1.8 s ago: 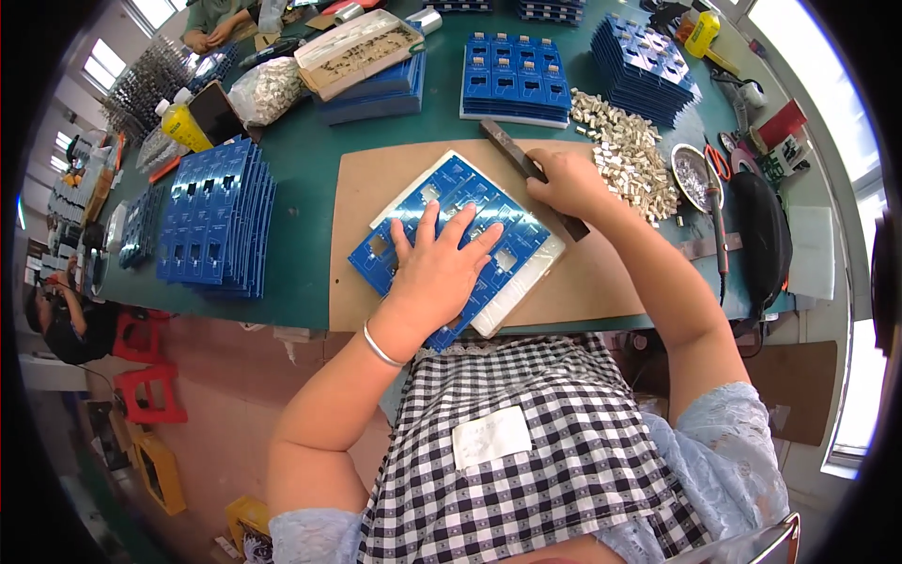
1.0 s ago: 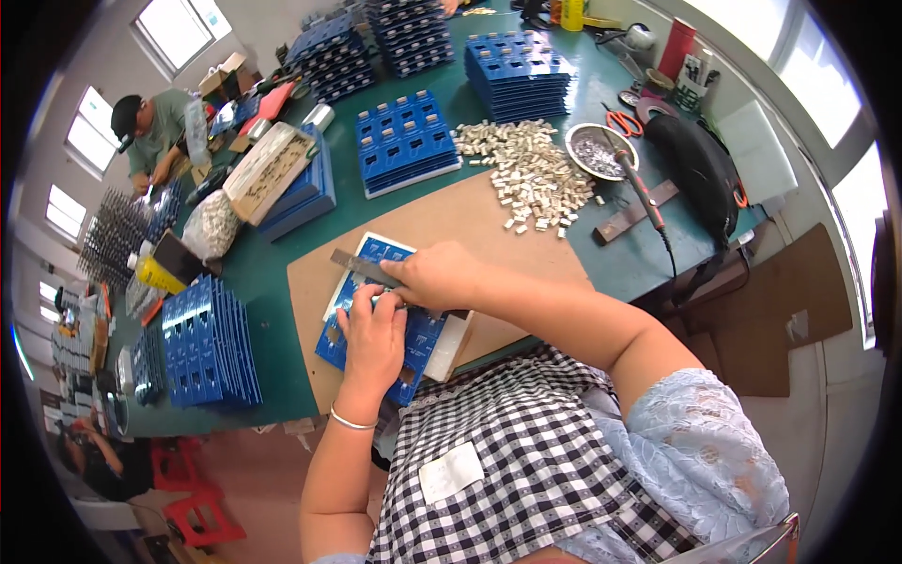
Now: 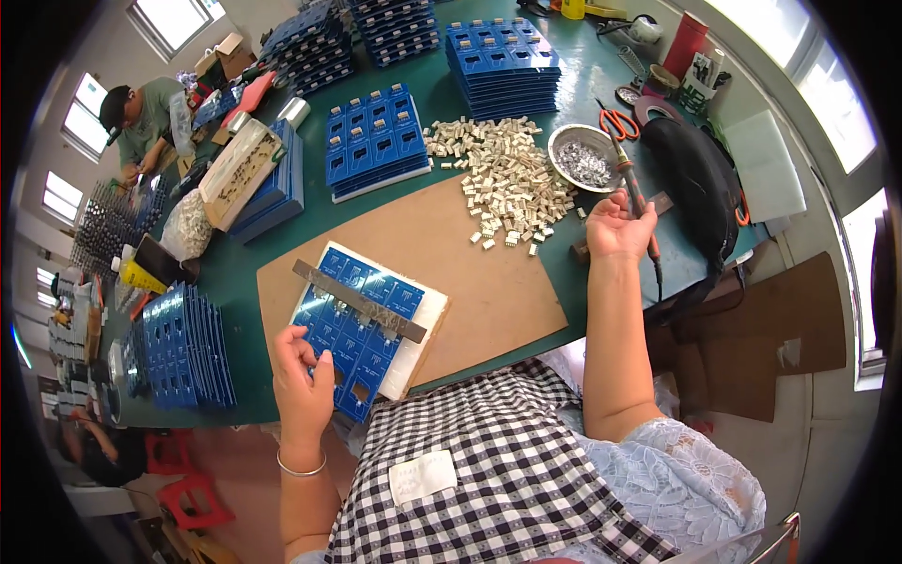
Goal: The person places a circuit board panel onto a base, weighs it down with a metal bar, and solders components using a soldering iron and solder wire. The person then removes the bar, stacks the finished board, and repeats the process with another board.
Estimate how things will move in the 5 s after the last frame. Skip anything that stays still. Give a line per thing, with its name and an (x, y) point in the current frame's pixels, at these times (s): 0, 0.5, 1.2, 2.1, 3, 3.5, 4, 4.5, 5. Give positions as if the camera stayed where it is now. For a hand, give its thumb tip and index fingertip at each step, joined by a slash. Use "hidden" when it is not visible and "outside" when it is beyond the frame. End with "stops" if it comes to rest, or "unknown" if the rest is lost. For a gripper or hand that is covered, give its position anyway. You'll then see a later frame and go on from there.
gray and orange soldering iron: (634, 195) (394, 314) (454, 349) (467, 361) (455, 357) (438, 334) (459, 354) stops
thin solder wire: hidden (392, 361) (372, 387) (390, 379) (388, 372) (362, 370) (390, 373) (389, 366) (386, 361)
left hand: (308, 347)/(312, 337) (387, 375)/(385, 375) (362, 397)/(356, 397) (379, 389)/(376, 393) (380, 381)/(377, 385) (360, 379)/(350, 373) (381, 385)/(376, 390) (380, 381)/(377, 385) (380, 376)/(373, 380)
right hand: (657, 205)/(630, 188) (414, 369)/(413, 336) (503, 377)/(479, 331) (492, 357)/(495, 345) (479, 348)/(483, 342) (476, 362)/(469, 318) (478, 368)/(480, 340) (474, 366)/(478, 340) (470, 365)/(474, 336)

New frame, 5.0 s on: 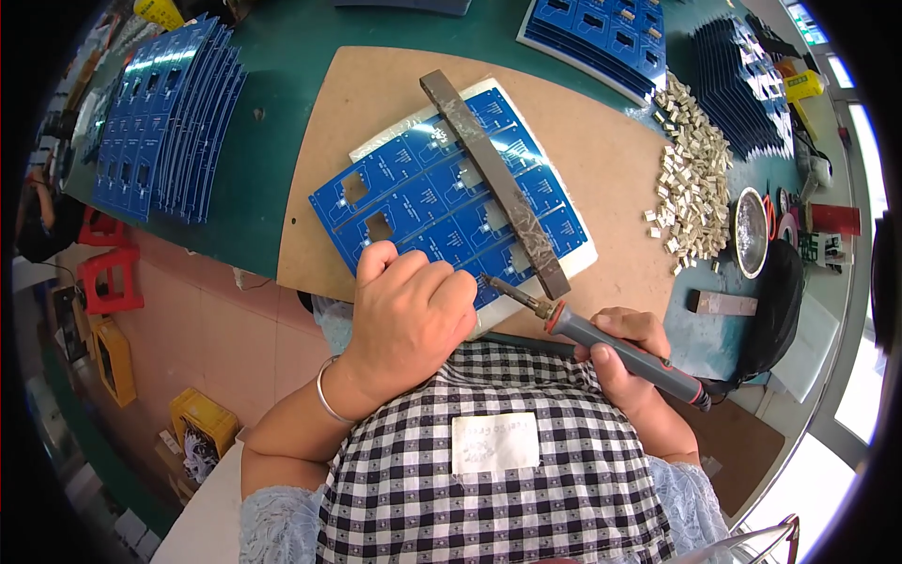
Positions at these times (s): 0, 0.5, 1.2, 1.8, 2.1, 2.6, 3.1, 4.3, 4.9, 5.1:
gray and orange soldering iron: (593, 337) (599, 322) (578, 324) (573, 317) (588, 305) (577, 309) (575, 304) (556, 284) (552, 279) (569, 268)
thin solder wire: (479, 282) (465, 262) (455, 269) (456, 260) (444, 252) (456, 250) (456, 242) (429, 231) (427, 224) (393, 199)
left hand: (454, 292)/(453, 301) (435, 266)/(438, 268) (431, 279)/(429, 290) (433, 267)/(433, 276) (422, 252)/(421, 259) (435, 260)/(426, 277) (433, 249)/(431, 260) (405, 241)/(403, 248) (401, 232)/(402, 237) (376, 206)/(373, 205)
right hand: (581, 351)/(601, 323) (593, 343)/(612, 312) (568, 341)/(587, 308) (564, 338)/(583, 303) (587, 334)/(602, 299) (567, 329)/(586, 297) (566, 324)/(585, 291) (545, 309)/(566, 274) (541, 302)/(561, 268) (564, 290)/(581, 261)

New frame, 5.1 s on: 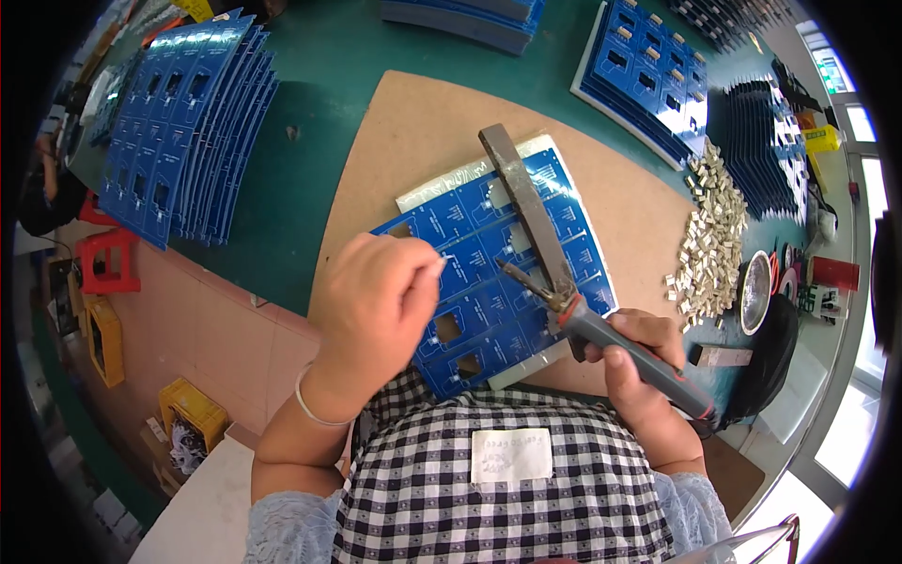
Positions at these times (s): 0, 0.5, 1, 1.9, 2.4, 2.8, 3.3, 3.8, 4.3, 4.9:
gray and orange soldering iron: (602, 334) (606, 358) (626, 356) (569, 302) (651, 304) (604, 330) (592, 330) (592, 325) (589, 317) (579, 305)
thin solder wire: (447, 257) (433, 281) (475, 306) (516, 351) (448, 278) (468, 279) (468, 275) (467, 266) (465, 257) (450, 244)
left hand: (428, 260)/(427, 261) (418, 284)/(414, 281) (460, 309)/(455, 312) (495, 359)/(494, 349) (412, 291)/(410, 296) (433, 288)/(433, 295) (434, 287)/(435, 294) (438, 281)/(432, 289) (436, 271)/(431, 280) (423, 259)/(412, 275)
right hand: (596, 354)/(612, 328) (597, 370)/(617, 346) (631, 381)/(647, 346) (524, 369)/(547, 348) (671, 350)/(664, 285) (611, 344)/(604, 309) (596, 351)/(591, 315) (595, 345)/(588, 310) (596, 337)/(587, 299) (591, 328)/(582, 287)

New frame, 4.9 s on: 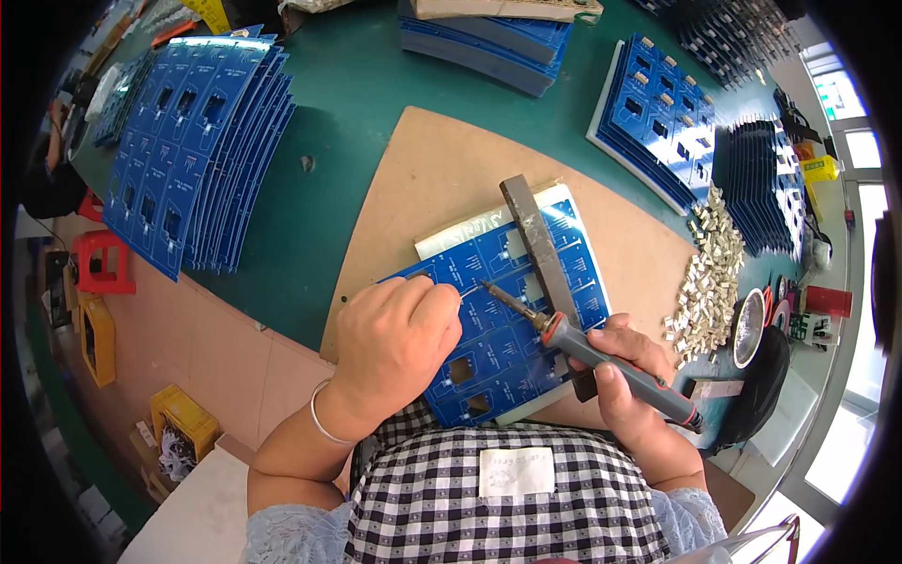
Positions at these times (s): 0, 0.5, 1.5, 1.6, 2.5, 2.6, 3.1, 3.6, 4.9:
gray and orange soldering iron: (588, 352) (584, 350) (591, 335) (588, 334) (583, 326) (582, 325) (613, 297) (721, 279) (651, 294)
thin solder wire: (469, 290) (468, 288) (467, 277) (472, 274) (475, 263) (475, 261) (551, 348) (554, 275) (550, 244)
left hand: (442, 303)/(433, 319) (440, 296)/(436, 305) (442, 286)/(440, 290) (443, 287)/(444, 290) unknown
right hand: (599, 374)/(591, 335) (585, 371)/(581, 330) (598, 357)/(592, 316) (596, 356)/(590, 316) (590, 347)/(584, 308) (592, 348)/(583, 306) (587, 366)/(604, 320) (705, 314)/(708, 279) (667, 300)/(650, 282)

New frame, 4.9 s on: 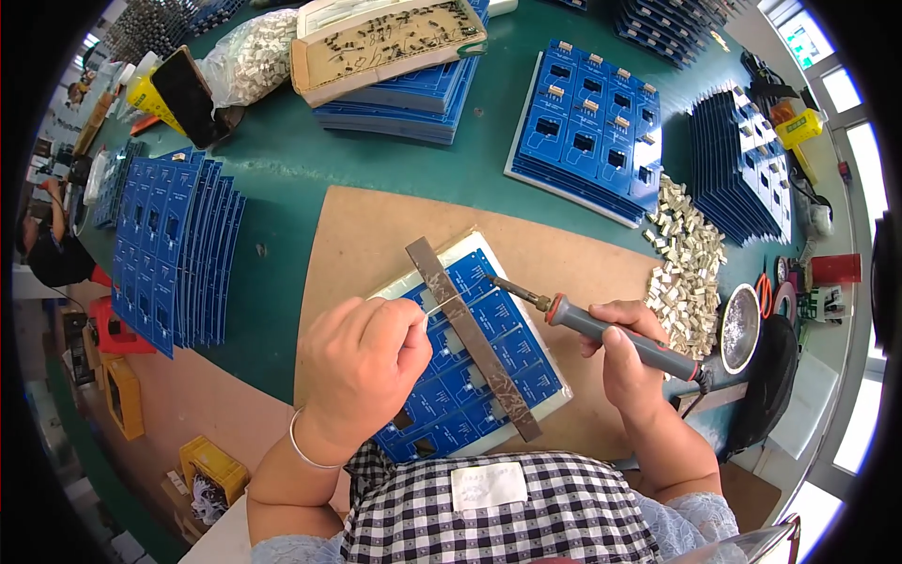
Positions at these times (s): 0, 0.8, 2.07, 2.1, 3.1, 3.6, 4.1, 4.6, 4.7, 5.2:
gray and orange soldering iron: (592, 326) (585, 317) (584, 345) (584, 345) (590, 334) (612, 368) (602, 363) (598, 354) (603, 353) (608, 379)
thin solder wire: (454, 299) (451, 286) (460, 306) (460, 306) (466, 298) (490, 327) (488, 317) (487, 303) (486, 303) (498, 336)
left hand: (408, 318)/(408, 327) (414, 305)/(413, 313) (422, 324)/(421, 330) (422, 323)/(421, 329) (425, 313)/(429, 317) (448, 339)/(456, 342) (452, 331)/(457, 332) (451, 318)/(456, 321) (449, 318)/(454, 320) (457, 350)/(463, 355)
right hand: (607, 331)/(593, 312) (596, 323)/(586, 304) (598, 353)/(589, 331) (598, 353)/(589, 331) (602, 343)/(593, 323) (621, 382)/(612, 357) (608, 373)/(604, 353) (605, 365)/(601, 342) (611, 362)/(605, 341) (619, 392)/(609, 369)

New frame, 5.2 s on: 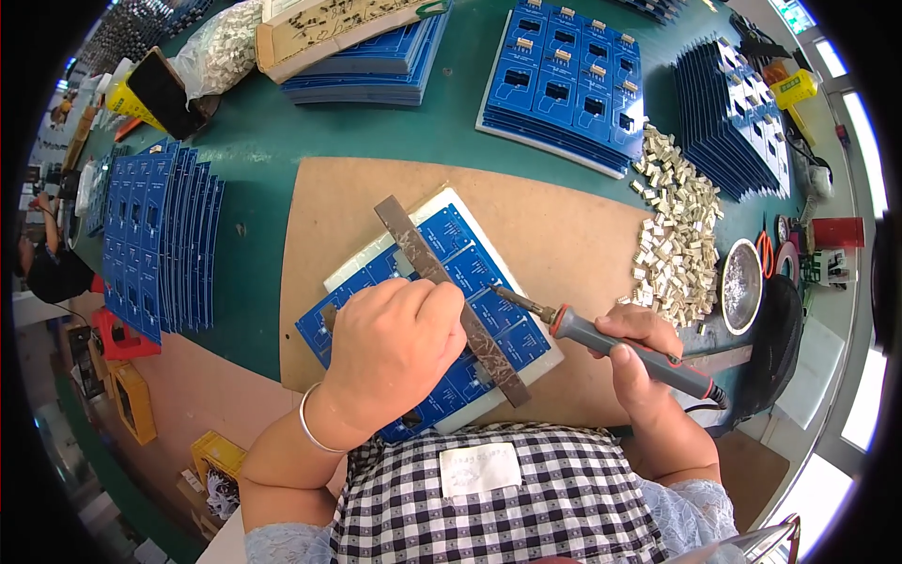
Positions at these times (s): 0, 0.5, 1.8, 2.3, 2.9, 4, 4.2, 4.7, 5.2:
gray and orange soldering iron: (599, 338) (593, 339) (620, 362) (615, 361) (612, 353) (615, 375) (612, 374) (608, 370) (634, 383)
thin solder wire: (476, 295) (476, 292) (499, 320) (501, 314) (500, 302) (505, 332) (505, 328) (497, 320) (498, 346)
left hand: (436, 312)/(439, 317) (438, 306)/(440, 313) (461, 333)/(458, 348) (462, 324)/(469, 332) (463, 314)/(468, 322) (472, 346)/(482, 353) (475, 343)/(483, 352) (466, 326)/(479, 322) (478, 350)/(484, 351)
right hand: (610, 351)/(600, 328) (600, 350)/(592, 325) (624, 373)/(619, 350) (617, 371)/(613, 346) (614, 364)/(608, 338) (616, 386)/(612, 361) (614, 384)/(609, 360) (610, 380)/(607, 355) (637, 395)/(633, 372)

